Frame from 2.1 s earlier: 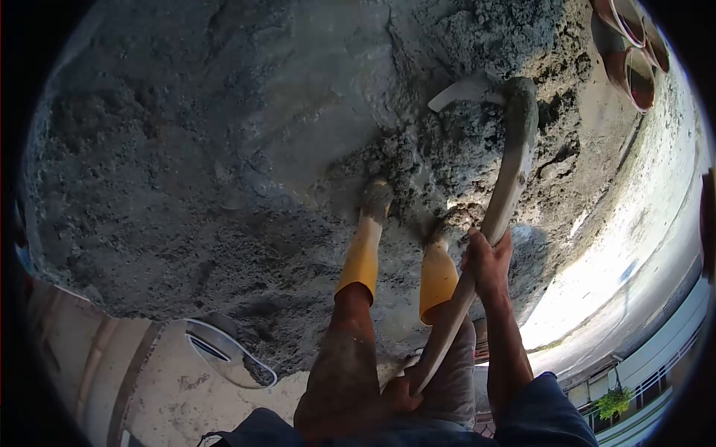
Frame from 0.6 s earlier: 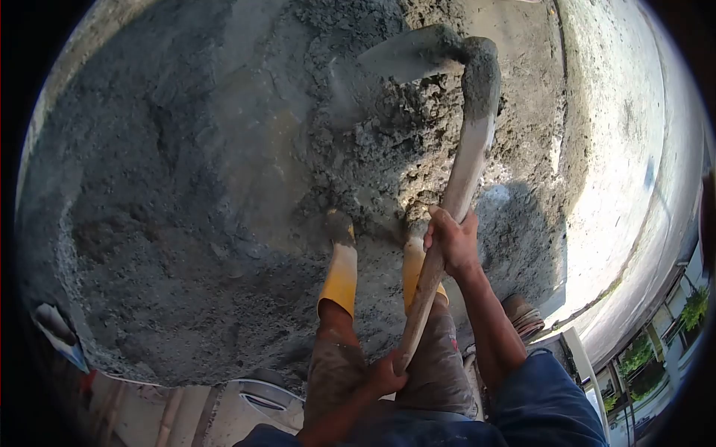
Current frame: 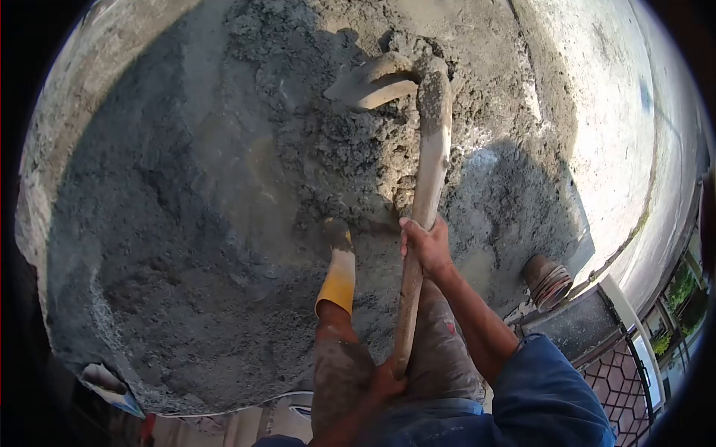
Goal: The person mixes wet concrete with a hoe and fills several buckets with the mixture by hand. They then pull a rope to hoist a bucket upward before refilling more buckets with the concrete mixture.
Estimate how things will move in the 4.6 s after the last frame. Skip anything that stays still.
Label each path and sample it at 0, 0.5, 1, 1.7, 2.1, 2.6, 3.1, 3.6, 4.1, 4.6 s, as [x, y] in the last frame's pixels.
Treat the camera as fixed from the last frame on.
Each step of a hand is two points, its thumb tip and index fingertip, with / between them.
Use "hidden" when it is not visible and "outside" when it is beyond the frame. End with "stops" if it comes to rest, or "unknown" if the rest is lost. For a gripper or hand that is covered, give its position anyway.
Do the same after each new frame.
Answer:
wooden-handled hoe: [427, 196] [400, 181] [458, 159] [345, 241] [429, 252] [297, 196] [300, 184] [324, 94] [340, 33] [323, 155]
left hand: [406, 375]/[399, 352] [325, 344]/[313, 326] [360, 241]/[360, 222] [189, 311]/[190, 302] [368, 225]/[375, 225] [173, 187]/[181, 181] [180, 263]/[177, 253] [348, 249]/[343, 234] [369, 201]/[362, 194] [278, 363]/[279, 342]
right hand: [405, 220]/[411, 220] [383, 179]/[383, 187] [477, 122]/[476, 127] [300, 245]/[307, 246] [451, 247]/[451, 250] [341, 185]/[339, 188] [246, 180]/[265, 182] [312, 70]/[318, 74] [318, 11]/[338, 6] [293, 180]/[316, 173]

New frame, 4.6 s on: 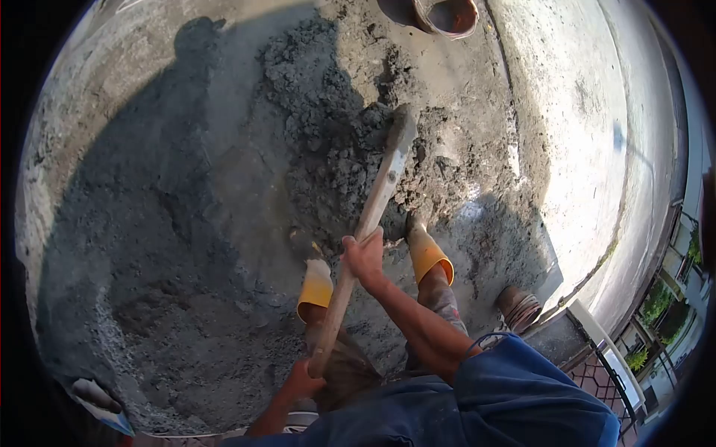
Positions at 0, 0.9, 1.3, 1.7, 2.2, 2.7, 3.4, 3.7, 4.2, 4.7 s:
wooden-handled hoe: [369, 218] [354, 239] [450, 245] [462, 213] [333, 257] [420, 281] [310, 259] [317, 276] [403, 184] [427, 188]
left hand: [324, 378]/[322, 362] [252, 354]/[255, 339] [323, 308]/[326, 301] [412, 227]/[417, 221] [215, 314]/[218, 307] [327, 293]/[332, 291] [201, 282]/[208, 277] [213, 336]/[213, 327] [414, 340]/[406, 320] [473, 327]/[457, 311]
right hand: [349, 236]/[365, 231] [330, 240]/[347, 238] [433, 240]/[434, 242] [469, 199]/[468, 200] [311, 249]/[315, 251] [416, 267]/[416, 268] [320, 236]/[323, 237] [286, 277]/[303, 276] [392, 192]/[412, 181] [420, 196]/[430, 182]

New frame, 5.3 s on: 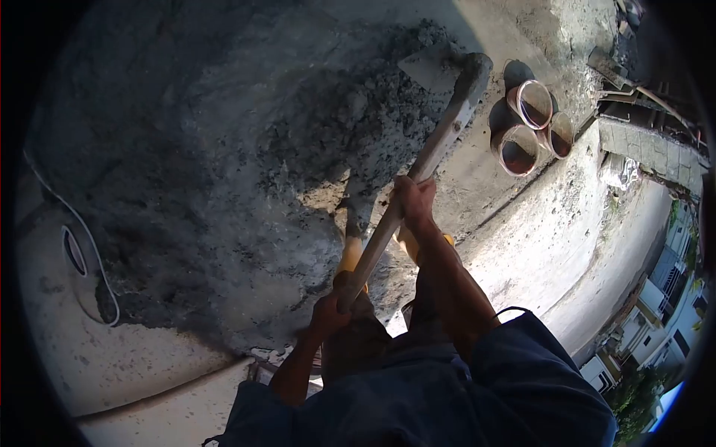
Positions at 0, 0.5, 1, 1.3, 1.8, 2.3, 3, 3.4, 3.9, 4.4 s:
wooden-handled hoe: [420, 173] [418, 177] [527, 154] [594, 164] [537, 174] [514, 187] [396, 177] [551, 128] [584, 129] [540, 148]
left hand: [349, 312]/[342, 298] [470, 282]/[450, 273] [639, 213]/[592, 172] [673, 240]/[649, 205] [485, 234]/[482, 213] [426, 249]/[429, 236] [435, 260]/[393, 212] [662, 197]/[628, 144] [593, 198]/[570, 163] [453, 207]/[456, 196]
right hand: [398, 179]/[406, 177] [394, 169]/[396, 171] [462, 132]/[463, 134] [545, 135]/[549, 139] [534, 161]/[536, 165] [518, 174]/[517, 178] [371, 145]/[373, 149] [494, 117]/[497, 121] [573, 117]/[573, 121] [538, 137]/[538, 139]

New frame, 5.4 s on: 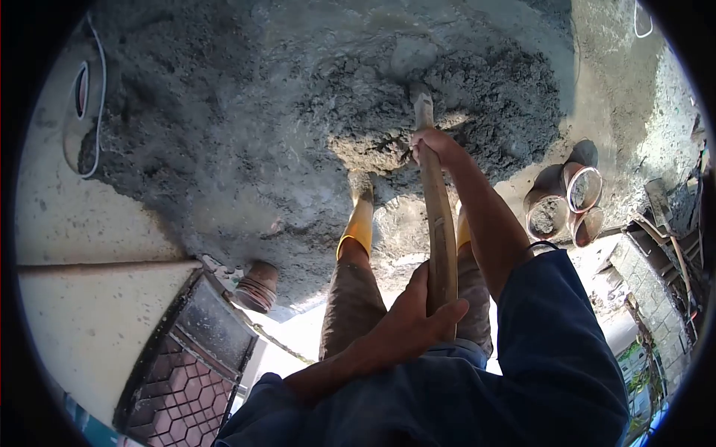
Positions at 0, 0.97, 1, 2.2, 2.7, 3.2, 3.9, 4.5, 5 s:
wooden-handled hoe: [434, 184] [629, 295] [627, 291] [504, 204] [609, 256] [630, 287] [590, 257] [499, 204] [624, 274]
left hand: [465, 303]/[436, 272] [634, 364]/[631, 326] [630, 356]/[625, 319] [463, 320]/[447, 274] [649, 369]/[644, 328] [633, 347]/[632, 309] [512, 262]/[517, 250] [483, 321]/[454, 291] [649, 372]/[647, 326]
right hand: [413, 137]/[412, 142] [618, 266]/[616, 266] [619, 267]/[616, 267] [499, 175]/[496, 177] [571, 211]/[571, 214] [621, 268]/[618, 269] [594, 248]/[593, 248] [490, 170]/[484, 172] [596, 224]/[595, 225]

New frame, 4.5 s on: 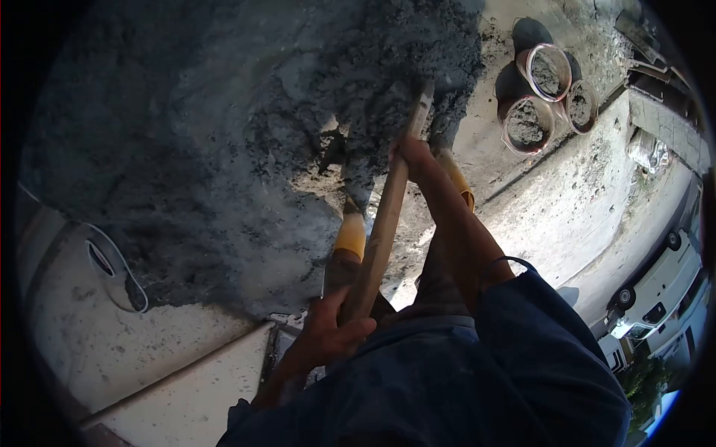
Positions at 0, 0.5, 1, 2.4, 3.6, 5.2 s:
wooden-handled hoe: [396, 184] [588, 180] [562, 131] [468, 192] [487, 161] [419, 102]
reddish plastic bucket: [527, 123] [527, 123] [527, 123] [527, 123] [527, 123] [527, 143]
left hand: [376, 327]/[366, 298] [664, 355]/[663, 257] [469, 226]/[464, 195] [529, 359]/[500, 279] [361, 288]/[361, 272] [457, 230]/[412, 192]
right hand: [395, 142]/[392, 148] [551, 119]/[549, 121] [574, 113]/[573, 116] [437, 139]/[437, 142] [475, 165]/[472, 168] [534, 162]/[537, 166]

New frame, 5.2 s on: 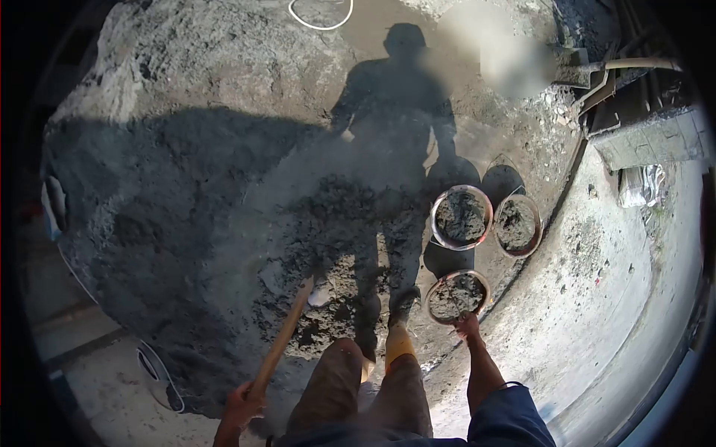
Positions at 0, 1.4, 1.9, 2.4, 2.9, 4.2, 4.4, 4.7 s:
wooden-handled hoe: [286, 330] hidden hidden outside outside hidden hidden hidden
reddish plastic bucket: [458, 297] outside outside outside outside hidden hidden hidden
white rope: [322, 27] [322, 27] outside [199, 8] outside hidden hidden hidden
left hand: [264, 402]/[257, 384] outside outside outside unknown
right hand: [453, 320]/[459, 322] outside outside outside outside unknown

